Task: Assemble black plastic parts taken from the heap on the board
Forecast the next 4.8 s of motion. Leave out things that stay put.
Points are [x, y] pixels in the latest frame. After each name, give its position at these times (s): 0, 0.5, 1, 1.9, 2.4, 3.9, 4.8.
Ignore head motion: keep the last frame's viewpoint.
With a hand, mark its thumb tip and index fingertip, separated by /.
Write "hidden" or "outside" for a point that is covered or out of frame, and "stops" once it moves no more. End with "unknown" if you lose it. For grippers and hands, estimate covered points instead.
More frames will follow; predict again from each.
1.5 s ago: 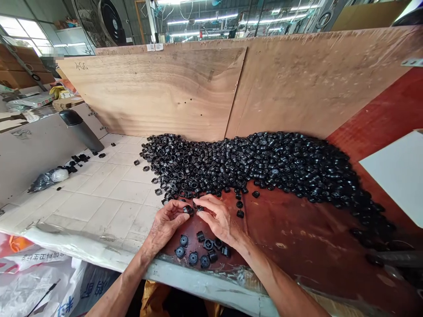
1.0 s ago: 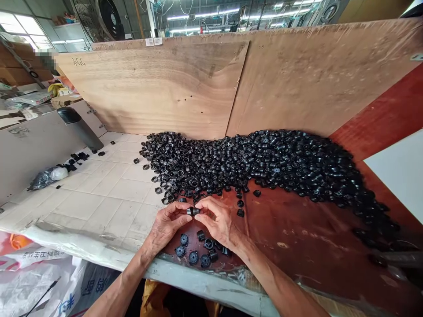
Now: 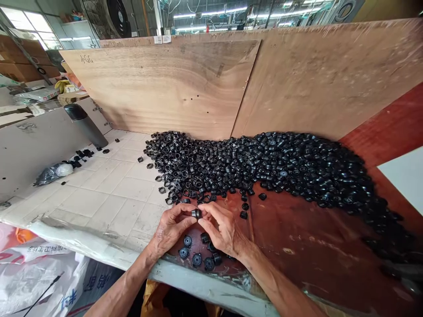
right hand: [202, 216]/[198, 212] [199, 219]/[203, 224] [201, 217]/[202, 220] [213, 211]/[209, 207] [204, 215]/[203, 211] [203, 216]/[197, 216] [199, 217]/[202, 221]

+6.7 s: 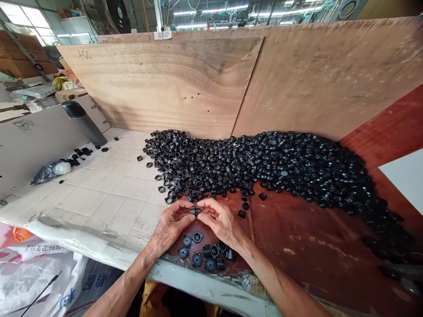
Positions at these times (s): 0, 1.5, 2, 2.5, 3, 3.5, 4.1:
black plastic ring: [194, 211] [195, 212] [196, 213] [196, 213] [197, 214] [198, 215] [204, 235]
left hand: [195, 216]/[193, 209] [196, 218]/[195, 212] [195, 218]/[195, 212] [196, 219]/[195, 212] [197, 220]/[196, 213] [197, 221]/[196, 214] [197, 234]/[207, 226]
right hand: [200, 215]/[198, 208] [200, 212]/[203, 221] [200, 216]/[204, 223] [202, 216]/[202, 220] [202, 217]/[201, 217] [202, 216]/[202, 217] [211, 226]/[215, 237]

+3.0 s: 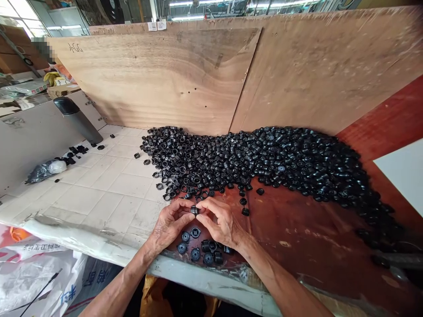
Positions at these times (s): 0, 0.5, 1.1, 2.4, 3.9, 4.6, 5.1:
black plastic ring: [195, 210] [196, 211] [202, 230] hidden hidden hidden hidden
black plastic cap: hidden hidden hidden hidden [220, 216] [207, 215] [208, 217]
left hand: [195, 216]/[194, 209] [195, 217]/[194, 210] [195, 230]/[204, 222] [182, 209]/[162, 182] [206, 226]/[206, 223] [199, 222]/[200, 215] [203, 222]/[198, 214]
right hand: [200, 213]/[199, 213] [200, 212]/[200, 213] [209, 222]/[213, 232] [242, 201]/[266, 186] [223, 220]/[224, 221] [210, 220]/[202, 215] [209, 221]/[211, 220]

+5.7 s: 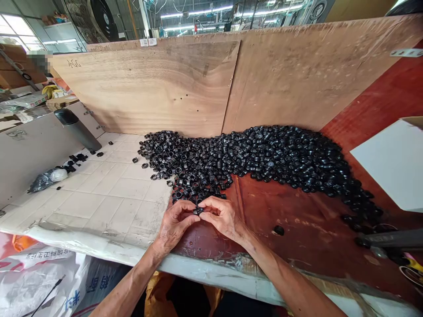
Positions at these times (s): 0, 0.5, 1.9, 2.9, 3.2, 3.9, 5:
black plastic ring: [198, 210] [196, 213] [194, 211] [195, 210] [196, 209] [197, 212] [196, 247]
right hand: [202, 215]/[199, 210] [199, 212]/[198, 214] [199, 208]/[200, 215] [201, 209]/[201, 215] [201, 211]/[202, 216] [201, 216]/[200, 214] [211, 215]/[207, 213]

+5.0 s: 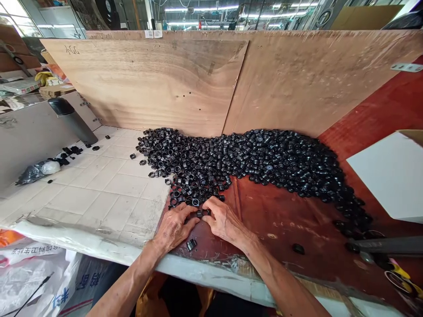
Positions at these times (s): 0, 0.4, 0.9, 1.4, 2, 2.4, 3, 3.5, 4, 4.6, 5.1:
left hand: [195, 216]/[198, 212] [194, 215]/[198, 210] [195, 215]/[193, 214] [200, 226]/[200, 219] [194, 220]/[197, 214] [198, 218]/[197, 209] stops
right hand: [209, 216]/[204, 213] [212, 213]/[211, 211] [219, 208]/[214, 202] [211, 214]/[213, 217] [206, 217]/[199, 213] [204, 215]/[198, 214] [201, 215]/[199, 206] [202, 209]/[206, 220] stops

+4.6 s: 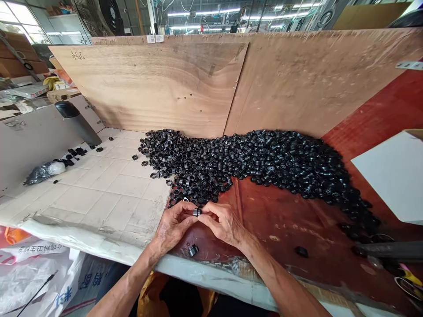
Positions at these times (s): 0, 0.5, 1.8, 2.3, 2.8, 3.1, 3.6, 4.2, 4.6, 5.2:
black plastic ring: [197, 212] [196, 212] [228, 253] stops
right hand: [201, 215]/[205, 221] [202, 213]/[205, 219] [216, 205]/[213, 203] [204, 214]/[199, 211] [202, 214]/[197, 213] [201, 214]/[198, 213] [201, 214]/[200, 213] [201, 216]/[205, 220] [203, 215]/[203, 217] [202, 213]/[204, 220]

